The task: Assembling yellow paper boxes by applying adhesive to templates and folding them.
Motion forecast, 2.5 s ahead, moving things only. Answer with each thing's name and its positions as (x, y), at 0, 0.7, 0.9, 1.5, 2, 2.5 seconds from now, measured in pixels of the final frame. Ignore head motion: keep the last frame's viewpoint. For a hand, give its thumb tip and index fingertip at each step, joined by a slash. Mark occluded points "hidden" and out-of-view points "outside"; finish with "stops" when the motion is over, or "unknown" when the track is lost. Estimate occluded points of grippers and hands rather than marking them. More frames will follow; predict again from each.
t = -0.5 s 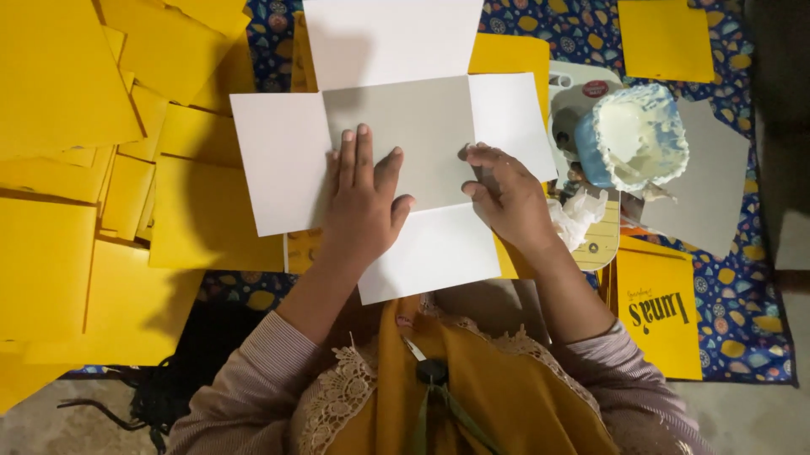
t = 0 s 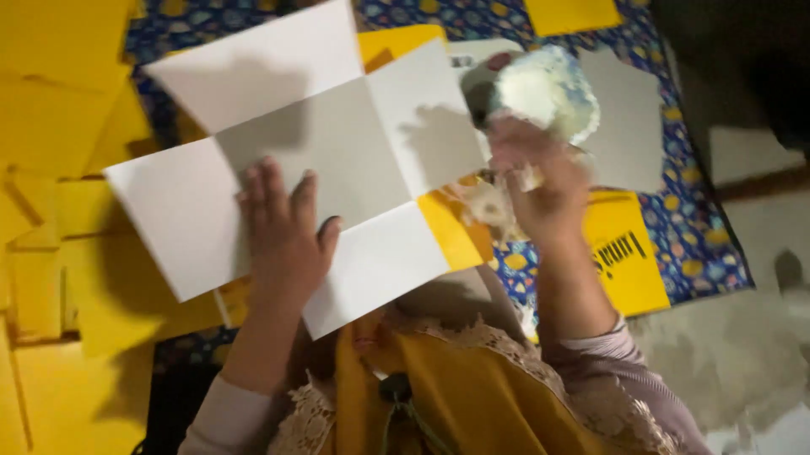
glue-coated applicator stick: (560, 149) (567, 147) (572, 141) (620, 114) (371, 144) (387, 171)
right hand: (499, 159)/(496, 152) (575, 156)/(594, 140) (587, 145)/(599, 141) (642, 104)/(638, 105) (397, 154)/(397, 157) (404, 153)/(408, 156)

